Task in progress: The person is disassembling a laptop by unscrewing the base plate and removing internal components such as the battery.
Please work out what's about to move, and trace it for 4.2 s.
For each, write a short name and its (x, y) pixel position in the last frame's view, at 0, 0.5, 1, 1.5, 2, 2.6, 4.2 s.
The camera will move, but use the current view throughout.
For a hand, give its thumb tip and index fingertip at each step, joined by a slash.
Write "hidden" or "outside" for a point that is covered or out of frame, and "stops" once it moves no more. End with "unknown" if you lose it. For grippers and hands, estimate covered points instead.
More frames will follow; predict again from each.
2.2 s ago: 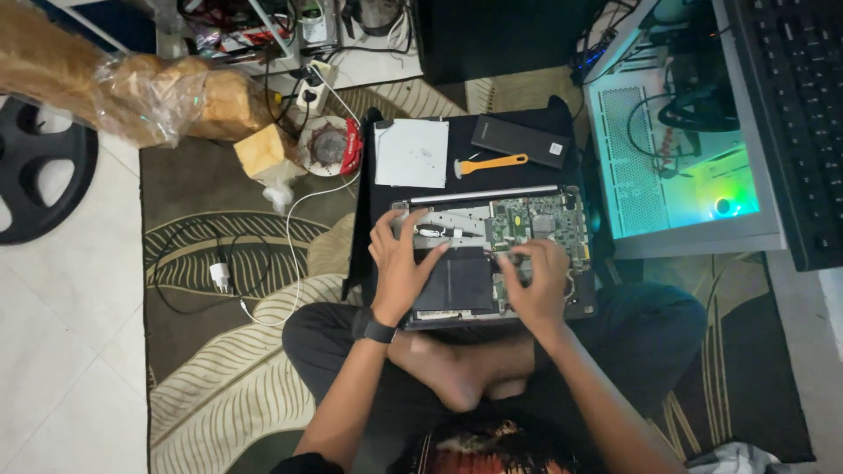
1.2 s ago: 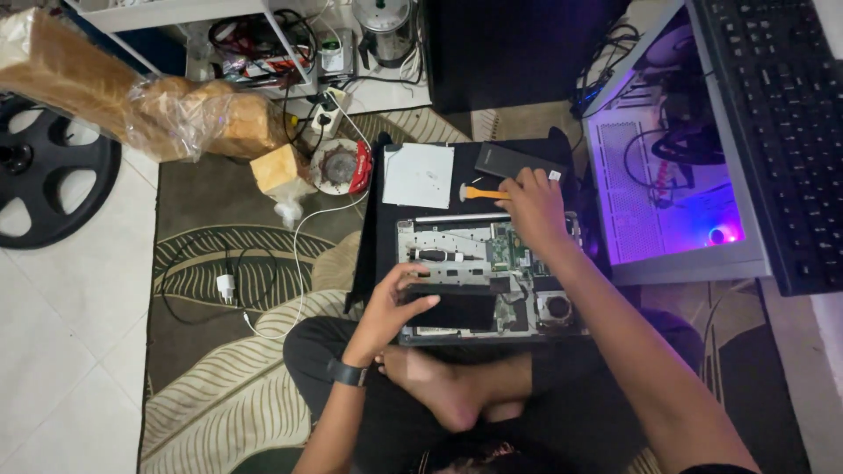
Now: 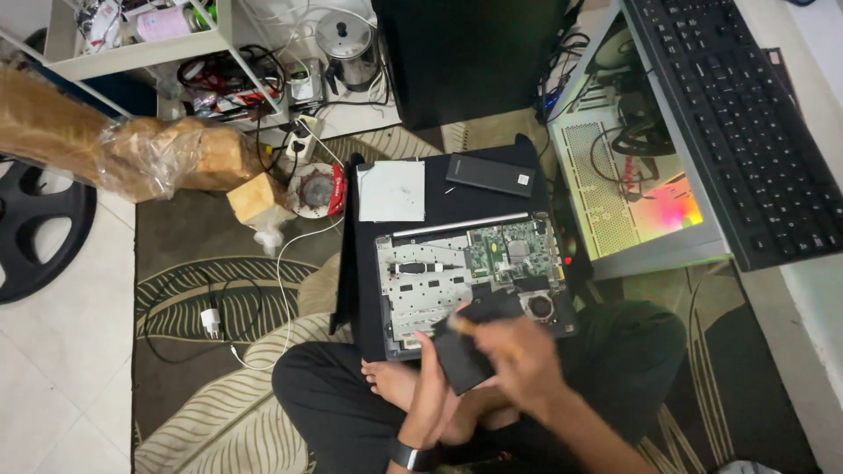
black laptop battery: (468, 348) (456, 341) (461, 347) (442, 346) (439, 338) (460, 323) (441, 378)
small orange-handled brush: (485, 336) (458, 371) (468, 382) (483, 372) (544, 308) (479, 383) (475, 339)
left hand: (420, 329)/(358, 366) (398, 328)/(357, 361) (399, 336)/(359, 361) (387, 327)/(421, 311) (373, 326)/(404, 302) (395, 324)/(358, 359) (406, 352)/(355, 366)
right hand: (496, 338)/(480, 346) (455, 377)/(454, 385) (471, 391)/(466, 400) (486, 376)/(474, 375) (556, 306)/(539, 305) (489, 387)/(475, 381) (484, 338)/(464, 335)

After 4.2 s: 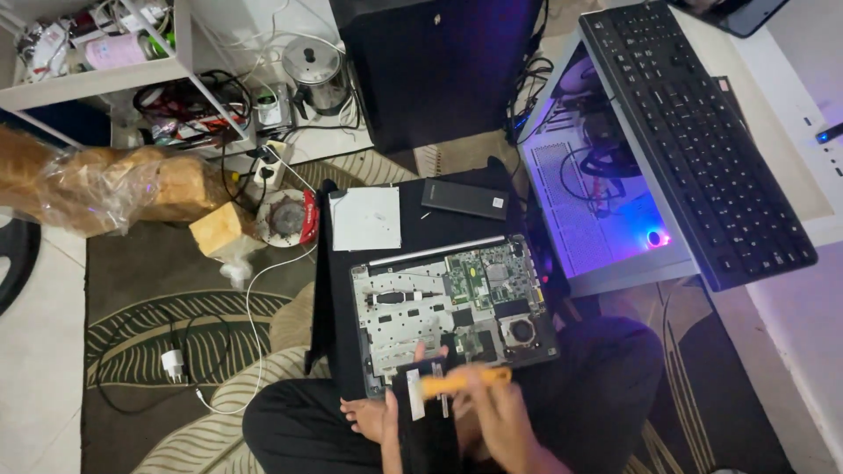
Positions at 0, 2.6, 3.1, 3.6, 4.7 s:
black laptop battery: (427, 413) (404, 403) (444, 428) (422, 409) (455, 189)
small orange-handled brush: (461, 382) (493, 427) (501, 372) (596, 357) (590, 372)
left hand: (389, 388)/(336, 407) (347, 384)/(374, 342) (403, 387)/(337, 405) (385, 374)/(420, 337) (445, 176)/(440, 175)
right hand: (470, 379)/(449, 376) (501, 425)/(479, 424) (509, 371)/(488, 377) (605, 363)/(590, 347) (586, 383)/(578, 369)

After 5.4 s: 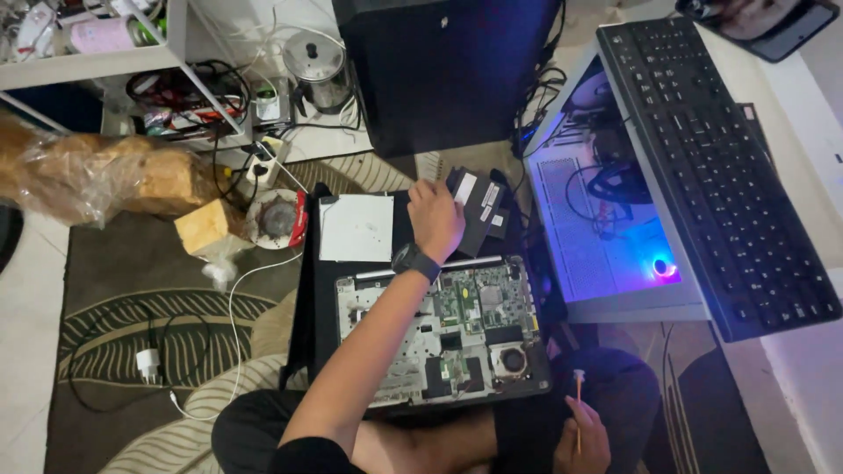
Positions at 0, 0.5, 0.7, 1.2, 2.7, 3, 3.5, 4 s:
small orange-handled brush: (578, 406) (578, 407) (589, 418) (326, 463) (337, 421) stops
black and white screwdriver: (365, 315) (365, 315) (365, 315) (365, 315) (446, 420) (457, 433) (584, 404) (555, 395)
left hand: (458, 200)/(441, 184) (438, 325)/(444, 316) (417, 385)/(427, 375) (301, 427)/(329, 427) (359, 420)/(339, 386) stops
right hand: (573, 415)/(570, 396) (572, 417)/(571, 393) (573, 427)/(575, 397) (384, 448)/(380, 396) (438, 422)/(443, 402) (451, 430)/(438, 415) (574, 390)/(594, 364) (532, 383)/(550, 374)

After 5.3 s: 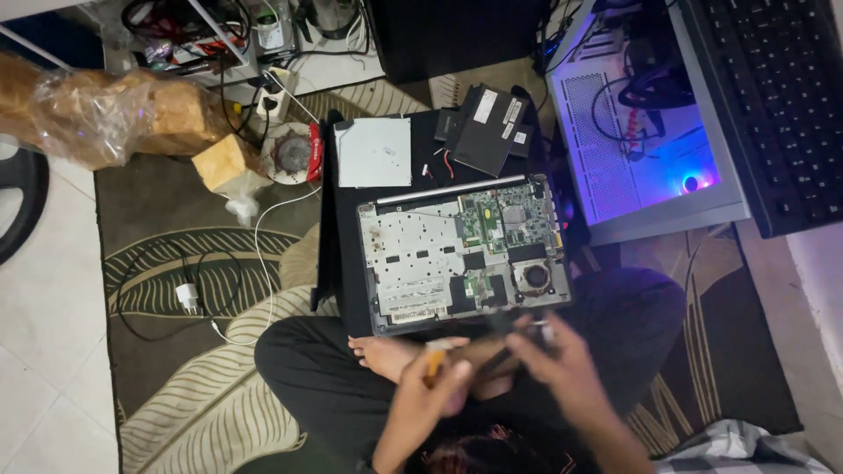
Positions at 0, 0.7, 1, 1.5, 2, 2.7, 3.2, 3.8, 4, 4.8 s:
small orange-handled brush: (433, 363) (380, 353) (371, 334) (443, 360) (499, 338) (496, 342) (492, 347) (501, 327) (511, 339) (507, 318)
black and white screwdriver: (537, 333) (436, 246) (436, 263) stops
small black plastic laptop part: (485, 358) (391, 323) (390, 325) (406, 319) (464, 353) (444, 349) (442, 353) (455, 340) (460, 345) (445, 360)
left hand: (459, 361)/(461, 349) (408, 342)/(415, 341) (383, 324)/(398, 335) (400, 320)/(410, 312) (464, 360)/(464, 361) (464, 344)/(459, 347) (464, 347)/(462, 339) (451, 344)/(452, 335) (446, 340)/(447, 332) (440, 328)/(460, 339)
right hand: (513, 340)/(517, 330) (436, 259)/(432, 229) (436, 328)/(427, 314) (473, 366)/(480, 375) (535, 333)/(534, 333) (508, 347)/(516, 352) (487, 348)/(477, 335) (508, 333)/(497, 335) (514, 336)/(503, 329) (504, 333)/(493, 337)

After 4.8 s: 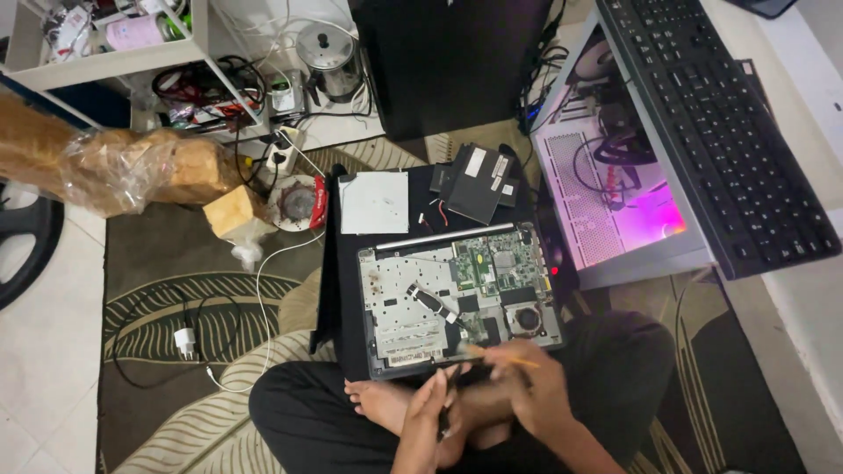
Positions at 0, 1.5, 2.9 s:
small orange-handled brush: (504, 357) (492, 389) (521, 332)
small black plastic laptop part: (445, 402) (441, 390) (444, 383)
left hand: (440, 369)/(460, 380) (439, 365)/(449, 352) (452, 386)/(443, 391)
right hand: (502, 371)/(492, 376) (492, 393)/(480, 390) (513, 343)/(507, 338)

